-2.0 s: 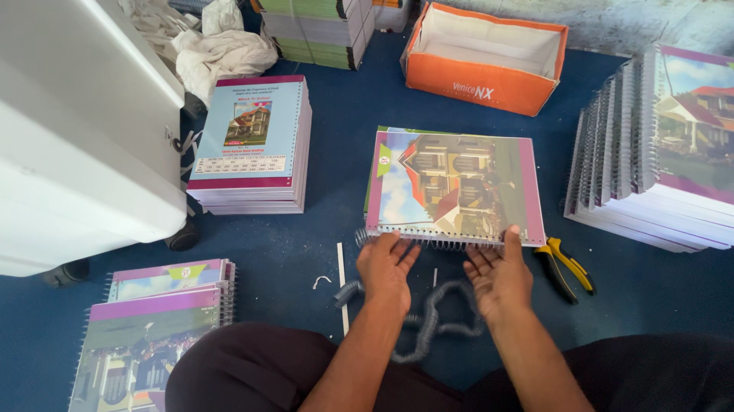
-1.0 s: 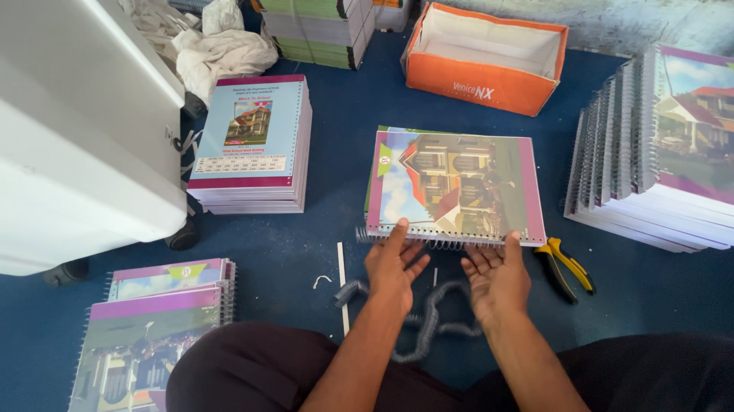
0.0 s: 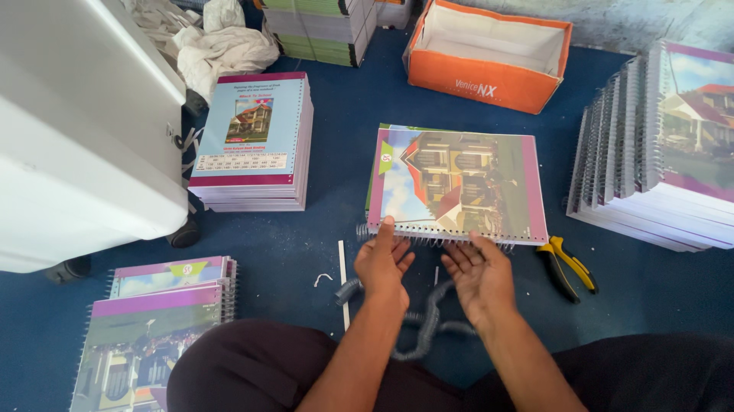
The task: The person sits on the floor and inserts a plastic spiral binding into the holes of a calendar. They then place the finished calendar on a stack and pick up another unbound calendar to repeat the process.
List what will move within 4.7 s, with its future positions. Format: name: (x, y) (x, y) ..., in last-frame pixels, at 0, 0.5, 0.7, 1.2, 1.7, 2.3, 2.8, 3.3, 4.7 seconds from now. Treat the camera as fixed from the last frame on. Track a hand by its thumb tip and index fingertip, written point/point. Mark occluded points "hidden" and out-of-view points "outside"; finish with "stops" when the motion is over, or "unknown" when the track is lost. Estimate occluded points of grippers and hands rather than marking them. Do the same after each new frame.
left hand: (388, 220)/(392, 236) (421, 237)/(412, 227) (422, 227)/(411, 233) (392, 225)/(391, 234) (389, 226)/(391, 229) (406, 230)/(402, 227) (403, 232)/(400, 227) (426, 234)/(418, 226) (392, 220)/(391, 238)
right hand: (473, 234)/(466, 232) (471, 231)/(460, 238) (469, 238)/(469, 235) (476, 234)/(469, 232) (491, 227)/(473, 238) (524, 237)/(499, 235) (523, 235)/(501, 236) (500, 231)/(498, 236) (485, 241)/(481, 236)

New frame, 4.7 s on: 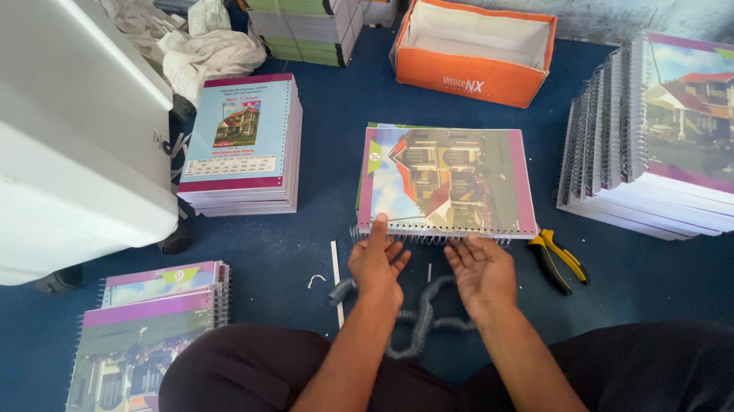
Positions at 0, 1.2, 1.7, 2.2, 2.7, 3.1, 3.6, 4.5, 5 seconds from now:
left hand: (381, 218)/(382, 236) (408, 223)/(406, 233) (385, 224)/(388, 225) (388, 223)/(387, 223) (413, 230)/(407, 229) (396, 221)/(400, 224) (382, 217)/(385, 234) (407, 226)/(404, 227) (400, 230)/(399, 223)
right hand: (475, 235)/(471, 231) (483, 231)/(474, 228) (523, 228)/(496, 230) (521, 224)/(497, 231) (484, 221)/(475, 230) (465, 229)/(467, 231) (471, 233)/(476, 229) (491, 219)/(486, 228) (484, 222)/(483, 230)

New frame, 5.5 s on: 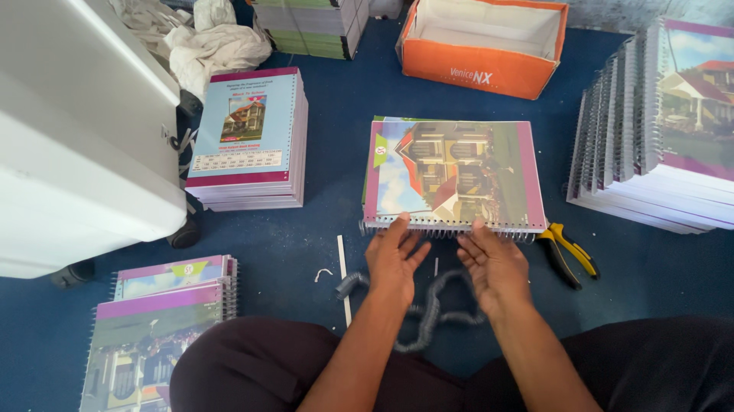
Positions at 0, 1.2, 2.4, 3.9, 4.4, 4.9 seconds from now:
left hand: (404, 218)/(401, 222) (390, 212)/(395, 223) (391, 221)/(391, 216) (390, 213)/(400, 227) (382, 211)/(390, 224) (386, 208)/(392, 227)
right hand: (477, 226)/(481, 227) (488, 230)/(491, 225) (539, 222)/(514, 220) (466, 226)/(465, 225) (483, 224)/(484, 224) (509, 224)/(498, 220)

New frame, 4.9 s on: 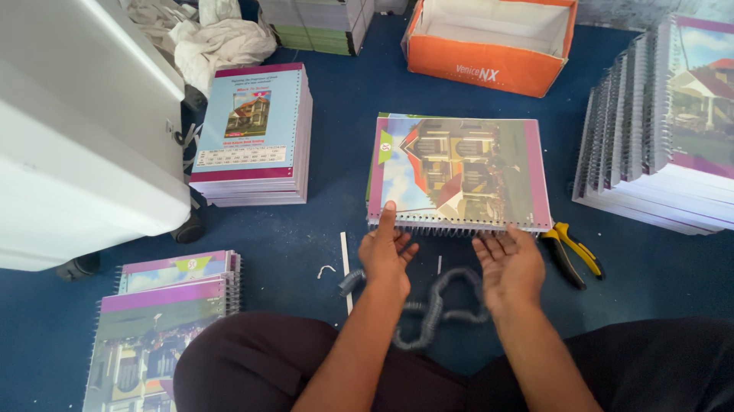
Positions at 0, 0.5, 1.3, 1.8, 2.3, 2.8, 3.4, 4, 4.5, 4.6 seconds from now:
left hand: (390, 205)/(396, 224) (418, 212)/(420, 224) (412, 213)/(415, 219) (385, 220)/(393, 214) (381, 213)/(390, 215) (380, 212)/(394, 215) (418, 219)/(413, 213) (384, 215)/(393, 214) (369, 206)/(373, 209) (371, 208)/(355, 200)
right hand: (515, 222)/(503, 218) (516, 220)/(500, 220) (501, 215)/(489, 227) (549, 221)/(524, 221) (549, 216)/(525, 223) (551, 217)/(534, 223) (538, 212)/(524, 221) (515, 211)/(506, 227) (534, 216)/(529, 216) (537, 219)/(559, 215)

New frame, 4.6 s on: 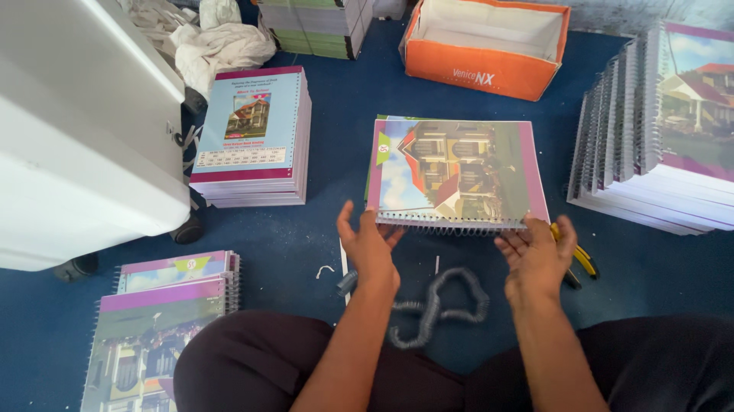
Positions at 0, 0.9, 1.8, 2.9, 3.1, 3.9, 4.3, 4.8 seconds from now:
purple-edged calendar with house picture: (458, 173) (476, 162) (437, 218) (448, 211) (434, 211) stops
clear plastic spiral binding: (458, 222) (477, 142) (440, 189) (453, 182) (439, 183) stops
left hand: (369, 209)/(354, 202) (371, 163)/(349, 143) (361, 203)/(346, 177) (384, 206)/(378, 167) (502, 212)/(515, 176) (530, 194)/(537, 168) (530, 189)/(540, 167) (534, 187)/(544, 170)
right hand: (532, 220)/(553, 217) (587, 165)/(606, 139) (517, 205)/(525, 178) (496, 203)/(517, 191) (497, 208)/(517, 188) (543, 193)/(539, 181) (544, 187)/(538, 177) (547, 188)/(540, 179)

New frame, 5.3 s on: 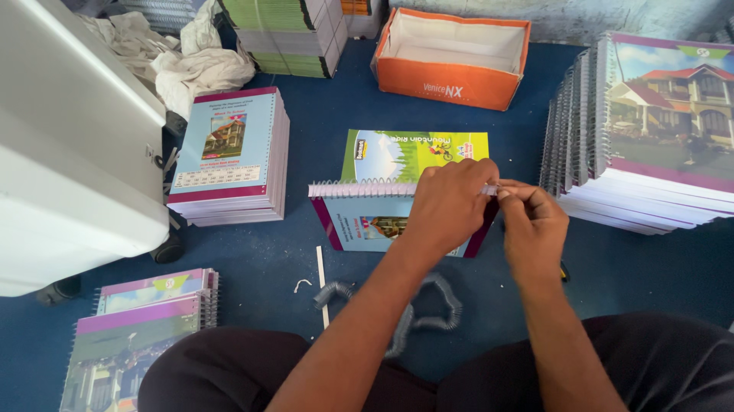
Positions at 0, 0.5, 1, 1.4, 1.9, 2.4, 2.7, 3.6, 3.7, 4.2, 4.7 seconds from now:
purple-edged calendar with house picture: (401, 217) (400, 218) (401, 217) (402, 217) (401, 216) (403, 217) (403, 219) (402, 217) (403, 216) (405, 221) (446, 194)
clear plastic spiral binding: (404, 188) (402, 188) (403, 187) (404, 187) (403, 187) (405, 187) (405, 187) (404, 189) (405, 188) (405, 195) (458, 140)
left hand: (490, 190)/(490, 179) (490, 192)/(493, 179) (489, 190)/(488, 184) (491, 190)/(501, 173) (491, 190)/(497, 180) (489, 192)/(499, 183) (489, 192)/(502, 168) (487, 201)/(490, 169) (476, 201)/(487, 160) (404, 210)/(399, 193) (436, 184)/(419, 163)
right hand: (506, 193)/(499, 192) (505, 194)/(502, 193) (500, 192)/(494, 190) (508, 187)/(503, 184) (507, 186)/(505, 185) (510, 186)/(504, 182) (508, 184)/(506, 183) (498, 199)/(490, 167) (494, 209)/(487, 168) (463, 219)/(495, 176) (545, 174)/(566, 168)

